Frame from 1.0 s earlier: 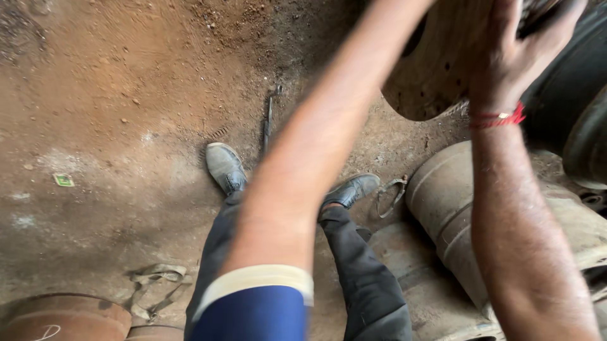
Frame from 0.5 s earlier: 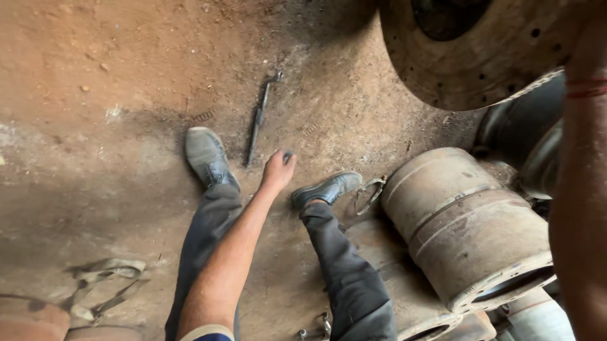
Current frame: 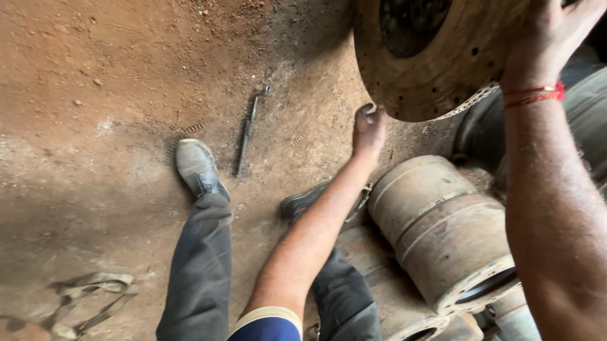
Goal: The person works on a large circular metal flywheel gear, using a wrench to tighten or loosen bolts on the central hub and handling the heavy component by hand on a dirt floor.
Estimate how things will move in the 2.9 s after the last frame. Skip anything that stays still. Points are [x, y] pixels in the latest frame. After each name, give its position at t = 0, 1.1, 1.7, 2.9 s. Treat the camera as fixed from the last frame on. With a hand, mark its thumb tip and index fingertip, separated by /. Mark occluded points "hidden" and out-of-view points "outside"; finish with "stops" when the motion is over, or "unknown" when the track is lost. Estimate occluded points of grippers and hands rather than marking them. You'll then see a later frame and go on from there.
large toothed metal flywheel: [432, 33] outside outside [393, 46]
left hand: [385, 106]/[373, 104] [446, 94]/[438, 41] [420, 81]/[435, 16] [322, 118]/[341, 116]
right hand: outside outside outside [405, 88]/[420, 69]

